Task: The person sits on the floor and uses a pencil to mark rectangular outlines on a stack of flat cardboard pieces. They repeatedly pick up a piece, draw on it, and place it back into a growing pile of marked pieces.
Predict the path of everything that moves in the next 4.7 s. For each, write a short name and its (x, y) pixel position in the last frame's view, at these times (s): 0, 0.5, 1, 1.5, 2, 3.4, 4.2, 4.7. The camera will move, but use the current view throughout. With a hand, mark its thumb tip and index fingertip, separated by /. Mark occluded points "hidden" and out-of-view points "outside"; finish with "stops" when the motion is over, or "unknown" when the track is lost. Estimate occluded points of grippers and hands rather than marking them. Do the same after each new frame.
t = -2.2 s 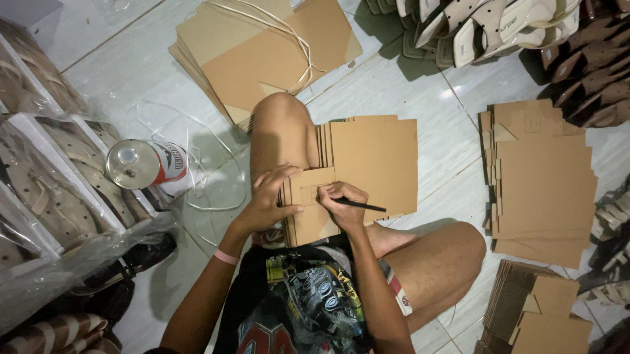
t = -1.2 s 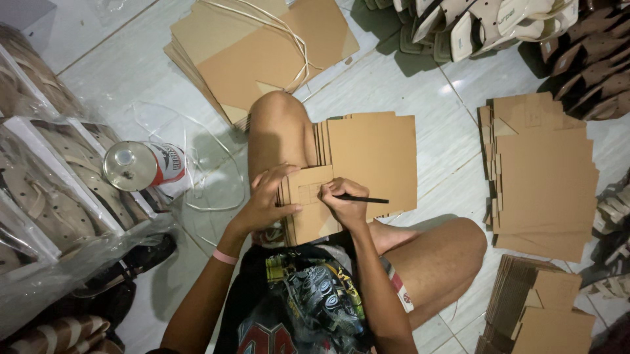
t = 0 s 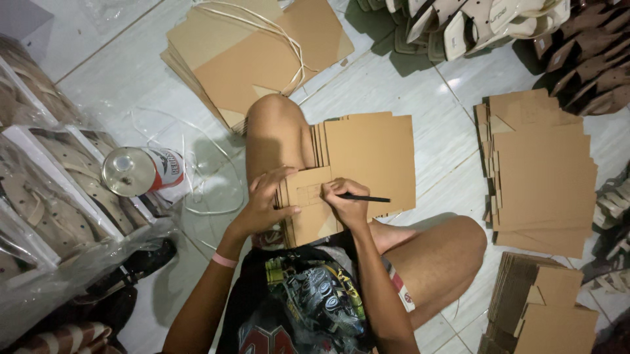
black pencil: (362, 198) (360, 196) (361, 195) (384, 199) (397, 181) (432, 214) (491, 228) (559, 234)
flat brown cardboard box blank: (362, 166) (363, 166) (365, 167) (371, 166) (371, 172) (368, 178) (424, 204) (588, 178)
flat brown cardboard box blank: hidden hidden hidden hidden hidden hidden (345, 121) (375, 169)
left hand: (298, 211)/(293, 172) (296, 207)/(292, 170) (294, 195)/(292, 171) (293, 196)/(295, 179) (273, 175)/(274, 163) (363, 197)/(387, 172) (390, 245)/(412, 237) (312, 200)/(302, 176)
right hand: (326, 185)/(335, 196) (324, 187)/(334, 197) (324, 186)/(335, 196) (361, 173)/(362, 180) (411, 163)/(414, 158) (429, 190)/(438, 151) (470, 207)/(446, 193) (560, 230)/(559, 228)

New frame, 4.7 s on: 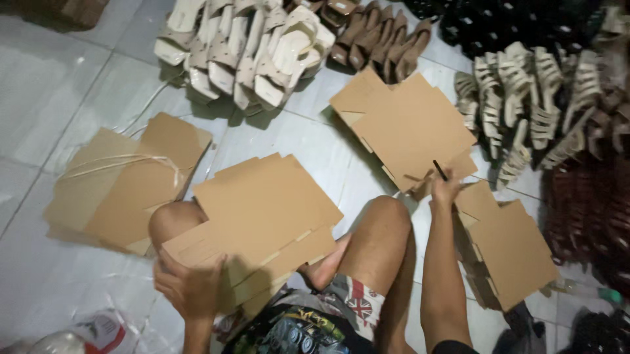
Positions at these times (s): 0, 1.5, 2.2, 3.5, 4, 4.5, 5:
black pencil: (440, 171) (262, 252) (263, 245) stops
flat brown cardboard box blank: (408, 128) (387, 140) stops
flat brown cardboard box blank: (258, 211) (251, 222) (252, 219) stops
left hand: (226, 267)/(205, 253) (232, 276)/(199, 278) (233, 276)/(203, 277) (233, 276)/(202, 277) stops
right hand: (438, 168)/(437, 167) (224, 252)/(235, 258) (223, 252)/(237, 257) (225, 257)/(237, 263) stops

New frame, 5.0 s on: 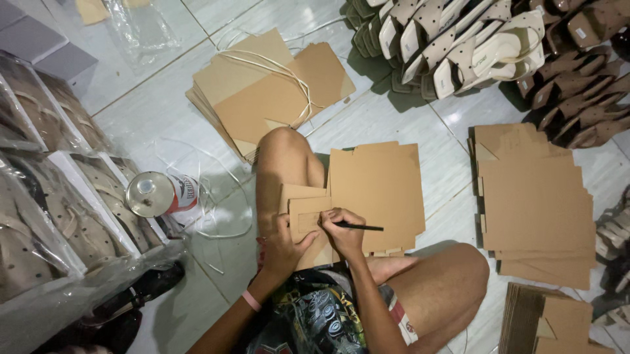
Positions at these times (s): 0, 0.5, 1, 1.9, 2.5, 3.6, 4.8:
black pencil: (358, 226) (358, 226) (363, 224) (407, 237) (360, 222) (357, 224) (356, 228)
flat brown cardboard box blank: (368, 199) (369, 200) (368, 200) (385, 197) (415, 176) stops
flat brown cardboard box blank: hidden hidden hidden (300, 203) (344, 200) stops
left hand: (317, 235)/(292, 218) (316, 234)/(292, 218) (316, 235)/(291, 217) (329, 231)/(319, 210) (311, 229)/(292, 207) (314, 232)/(299, 213) (314, 231)/(299, 211)
right hand: (324, 215)/(331, 225) (324, 215)/(332, 227) (326, 214)/(334, 224) (379, 209)/(382, 216) (323, 206)/(332, 214) (324, 208)/(333, 218) (322, 212)/(328, 221)

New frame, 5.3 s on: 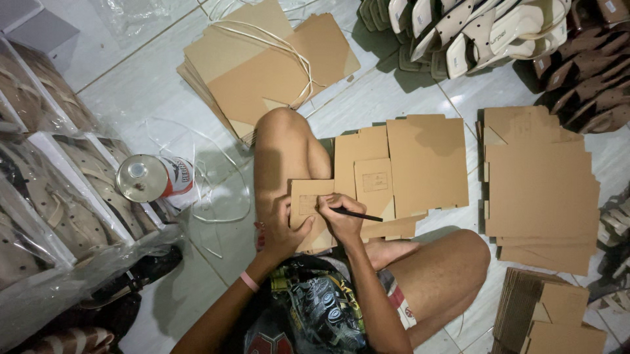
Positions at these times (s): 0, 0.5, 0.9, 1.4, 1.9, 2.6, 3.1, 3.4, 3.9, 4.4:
black pencil: (356, 214) (357, 214) (358, 213) (360, 210) (360, 211) (362, 208) (401, 221) (431, 231) (366, 205) (365, 205)
flat brown cardboard box blank: (344, 183) (344, 182) (343, 182) (343, 180) (344, 179) (344, 179) (349, 183) (374, 189) (367, 178) (367, 178)
flat brown cardboard box blank: hidden hidden hidden hidden hidden hidden hidden (319, 197) (340, 188) (337, 187)
left hand: (312, 218)/(296, 198) (312, 218)/(297, 198) (312, 218)/(297, 198) (312, 217)/(295, 198) (312, 217)/(295, 198) (313, 217)/(295, 198) (311, 214)/(305, 201) (350, 215)/(341, 195) (321, 216)/(301, 179) (321, 234)/(303, 180)
right hand: (321, 198)/(328, 209) (323, 198)/(329, 209) (323, 198)/(330, 209) (325, 198)/(333, 209) (325, 196)/(334, 208) (325, 196)/(334, 207) (370, 199)/(376, 210) (407, 203)/(409, 213) (331, 192)/(338, 202) (331, 192)/(336, 201)

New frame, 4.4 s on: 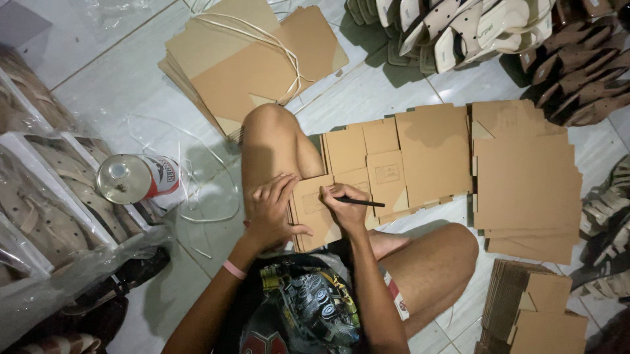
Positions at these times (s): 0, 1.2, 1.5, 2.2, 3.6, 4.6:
black pencil: (358, 202) (361, 206) (363, 205) (361, 205) (362, 204) (382, 198)
left hand: (314, 232)/(295, 178) (320, 226)/(307, 182) (320, 226)/(308, 182) (320, 227)/(308, 182) (321, 226)/(308, 182) (301, 214)/(307, 179)
right hand: (324, 189)/(329, 198) (325, 195)/(332, 204) (326, 194)/(333, 203) (327, 194)/(334, 203) (330, 192)/(337, 202) (346, 185)/(353, 196)

